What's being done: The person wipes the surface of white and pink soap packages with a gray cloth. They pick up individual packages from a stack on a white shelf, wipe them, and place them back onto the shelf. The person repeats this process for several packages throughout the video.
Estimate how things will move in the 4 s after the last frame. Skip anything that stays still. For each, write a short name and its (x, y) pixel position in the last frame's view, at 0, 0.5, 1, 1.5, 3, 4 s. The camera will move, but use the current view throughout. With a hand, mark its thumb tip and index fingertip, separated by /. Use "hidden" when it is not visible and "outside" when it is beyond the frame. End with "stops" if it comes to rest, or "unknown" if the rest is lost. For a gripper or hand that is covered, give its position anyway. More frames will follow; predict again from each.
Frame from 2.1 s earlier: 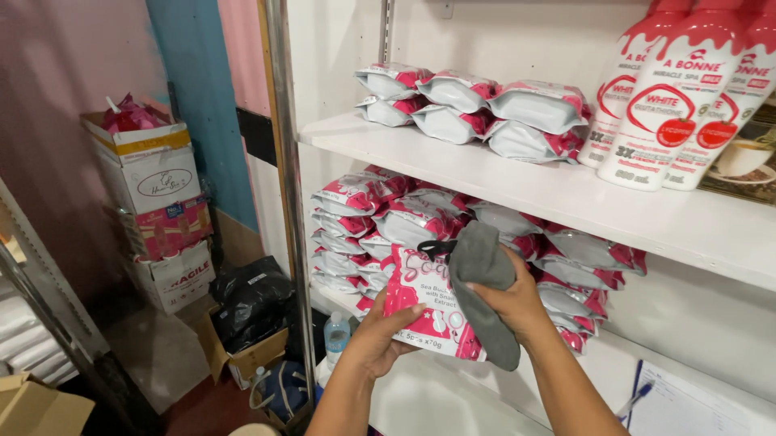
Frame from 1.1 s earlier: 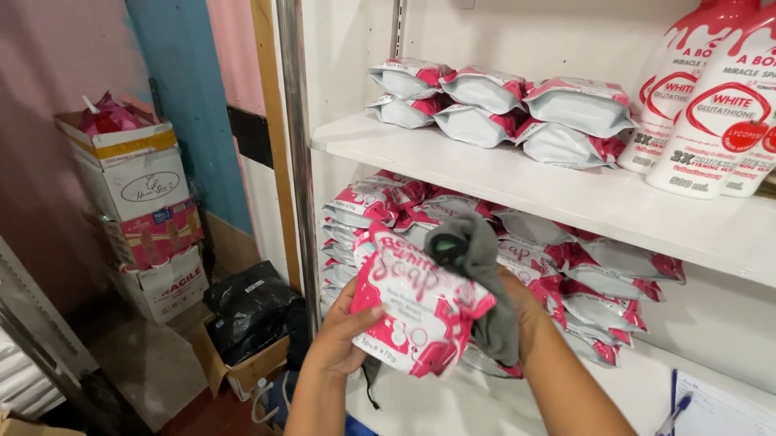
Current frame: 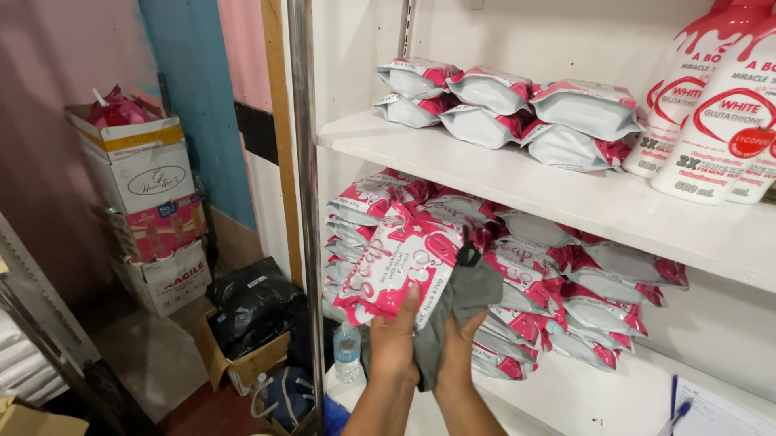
gray cloth: (458, 305) (449, 312) (448, 312) (517, 291) (480, 241) (677, 168)
white and pink soap package: (403, 272) (397, 273) (397, 273) (406, 280) (395, 197) (557, 33)
left hand: (414, 288)/(412, 280) (406, 288)/(417, 282) (401, 291)/(409, 277) (420, 300)/(419, 288) (376, 220)/(382, 200) (516, 36)/(491, 52)
right hand: (448, 307)/(482, 294) (442, 316)/(475, 296) (450, 313)/(453, 288) (495, 293)/(531, 255) (487, 198)/(465, 184) (676, 193)/(687, 146)

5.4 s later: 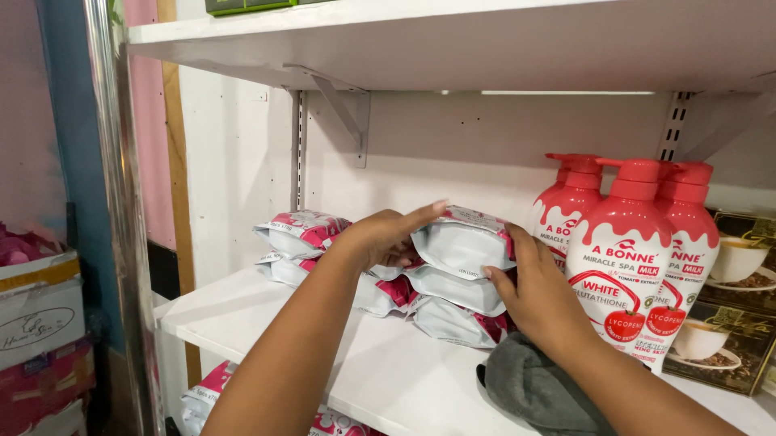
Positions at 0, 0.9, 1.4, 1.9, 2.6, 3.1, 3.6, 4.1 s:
gray cloth: (540, 388) (540, 388) (540, 388) (540, 388) (540, 388) (540, 388) (540, 388) (579, 431)
white and pink soap package: (464, 240) (472, 235) (477, 230) stops
left hand: (445, 206)/(421, 246) (451, 236)/(429, 203) (435, 233)/(416, 200) (401, 268)/(400, 247) (389, 393)/(384, 359) outside/(294, 426) outside outside
right hand: (487, 269)/(513, 225) (498, 287)/(482, 244) (478, 300)/(490, 278) (443, 309)/(439, 250) (422, 396)/(378, 333) outside/(254, 383) outside outside/(595, 385)

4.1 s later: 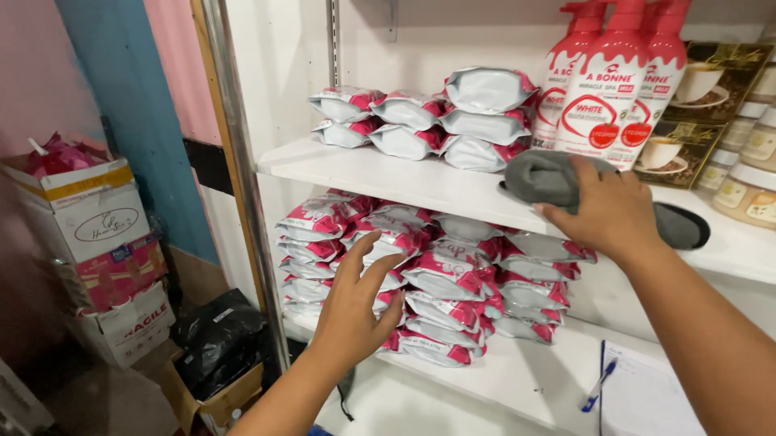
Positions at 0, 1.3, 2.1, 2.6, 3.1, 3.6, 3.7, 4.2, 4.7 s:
gray cloth: (564, 188) (466, 315) (486, 334) (531, 312) (419, 280) (424, 295) (416, 297) (350, 291) (426, 279)
white and pink soap package: (450, 269) (450, 269) (464, 271) (471, 292) (439, 338) (386, 333) (372, 334) (315, 301) (347, 301)
left hand: (401, 298)/(399, 257) (417, 261)/(418, 283) (448, 277)/(437, 282) (464, 319)/(445, 299) (463, 359)/(441, 325) (378, 352)/(339, 309) (375, 349)/(329, 303) (326, 312)/(312, 293) (331, 322)/(314, 296)
right hand: (540, 212)/(575, 161) (496, 280)/(506, 288) (528, 303)/(525, 291) (560, 306)/(596, 291) (439, 305)/(449, 264) (402, 320)/(384, 251) (387, 310)/(372, 254) (340, 317)/(341, 278) (394, 258)/(407, 238)

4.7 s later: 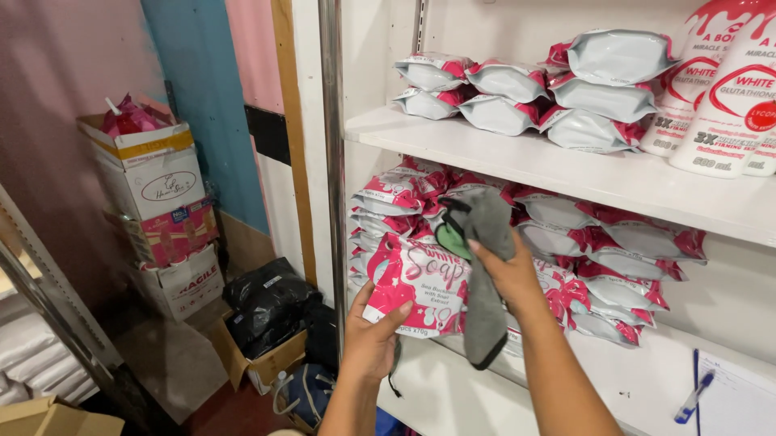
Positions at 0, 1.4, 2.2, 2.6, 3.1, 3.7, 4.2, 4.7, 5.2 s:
gray cloth: (483, 266) (455, 306) (436, 328) (431, 330) (431, 246) (483, 287) (462, 362) (479, 297) (458, 346)
white and pink soap package: (421, 285) (384, 262) (392, 252) (398, 257) (381, 254) (404, 269) (426, 273) (421, 284) (404, 260)
left hand: (406, 306)/(385, 276) (377, 283)/(362, 263) (358, 279)/(376, 267) (372, 283)/(374, 275) (390, 288)/(364, 266) (377, 286)/(373, 260) (379, 274)/(383, 262) (370, 286)/(385, 282) (371, 274)/(368, 267)
right hand: (474, 245)/(486, 224) (480, 283)/(473, 271) (460, 278)/(436, 275) (468, 290)/(443, 278) (411, 287)/(408, 241) (481, 235)/(496, 210) (484, 243)/(485, 230) (497, 333)/(496, 312) (466, 265)/(469, 248)

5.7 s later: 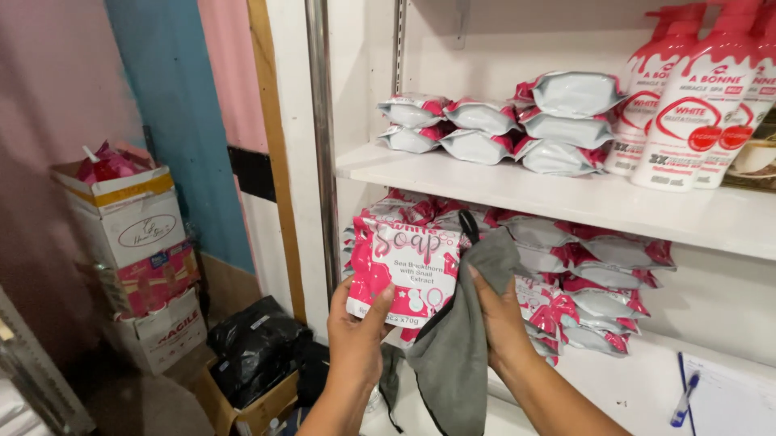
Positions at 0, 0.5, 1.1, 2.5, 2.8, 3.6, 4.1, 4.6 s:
gray cloth: (461, 339) (574, 208) (605, 187) (564, 198) (522, 94) (534, 132) stops
white and pink soap package: (406, 269) (423, 148) (455, 66) (455, 75) (425, 78) (452, 66) (479, 75) (482, 81)
left hand: (386, 290)/(368, 272) (385, 150)/(379, 157) (430, 57)/(410, 77) (421, 59)/(412, 82) (390, 71)/(379, 92) (420, 55)/(403, 79) (454, 62)/(427, 76) (469, 57)/(443, 65)
right hand: (479, 267)/(480, 248) (549, 164)/(584, 121) (555, 117)/(559, 85) (519, 132)/(552, 136) outside/(577, 1) (536, 62)/(550, 52) (495, 94)/(499, 50) (503, 89)/(510, 64)

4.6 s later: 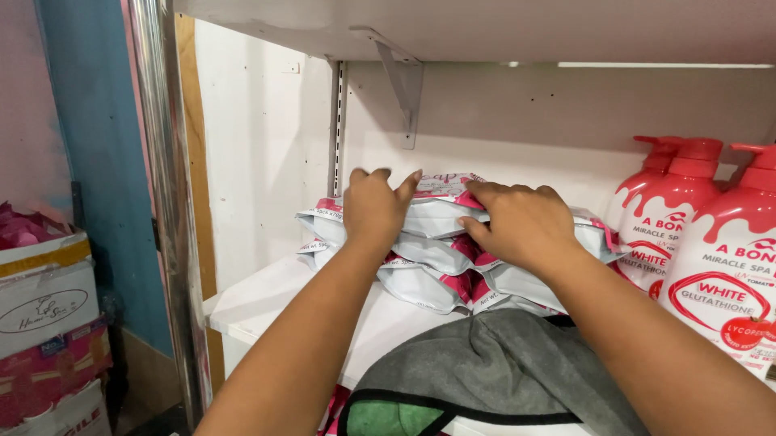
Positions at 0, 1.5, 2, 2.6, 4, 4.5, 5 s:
gray cloth: (497, 373) (497, 373) (497, 373) (497, 373) outside outside outside
white and pink soap package: (436, 206) (459, 226) (461, 231) (449, 231) (454, 184) stops
left hand: (418, 174)/(387, 176) (445, 262)/(472, 218) (439, 265)/(475, 225) (387, 244)/(389, 206) (326, 423)/(328, 382) outside outside
right hand: (463, 223)/(474, 187) (513, 235)/(518, 232) (501, 237)/(486, 207) (497, 223)/(486, 194) (455, 418)/(465, 366) outside outside

